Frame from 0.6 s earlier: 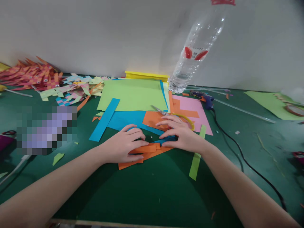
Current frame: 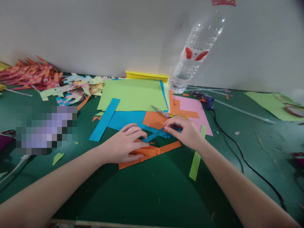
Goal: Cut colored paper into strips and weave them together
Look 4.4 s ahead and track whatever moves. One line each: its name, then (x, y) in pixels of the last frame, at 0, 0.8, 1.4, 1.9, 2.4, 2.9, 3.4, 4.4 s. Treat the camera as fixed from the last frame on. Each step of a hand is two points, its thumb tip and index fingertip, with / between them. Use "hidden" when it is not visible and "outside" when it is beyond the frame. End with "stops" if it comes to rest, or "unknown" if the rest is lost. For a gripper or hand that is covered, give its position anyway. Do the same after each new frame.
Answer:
blue paper strip: (155, 135) (149, 122) (147, 140) (149, 148) (148, 141) (150, 138) (153, 137) (148, 143)
left hand: (143, 154)/(148, 146) (142, 139)/(144, 128) (144, 147)/(154, 132) (142, 150)/(155, 137) (143, 149)/(153, 136) (144, 140)/(143, 127) (138, 130)/(143, 133) (144, 145)/(141, 150)
right hand: (165, 127)/(166, 129) (163, 126)/(164, 128) (155, 152)/(144, 151) (152, 153)/(146, 150) (154, 147)/(156, 152) (156, 141)/(161, 146) (162, 132)/(164, 142) (158, 137)/(163, 143)

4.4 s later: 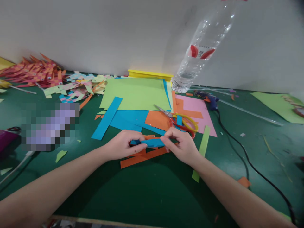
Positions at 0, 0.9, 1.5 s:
blue paper strip: (151, 143) (152, 140) (153, 136)
left hand: (147, 145)/(143, 150) (143, 144)/(143, 155) (142, 140)/(142, 141)
right hand: (161, 138)/(167, 144) (157, 144)/(154, 129) (158, 140)/(157, 132)

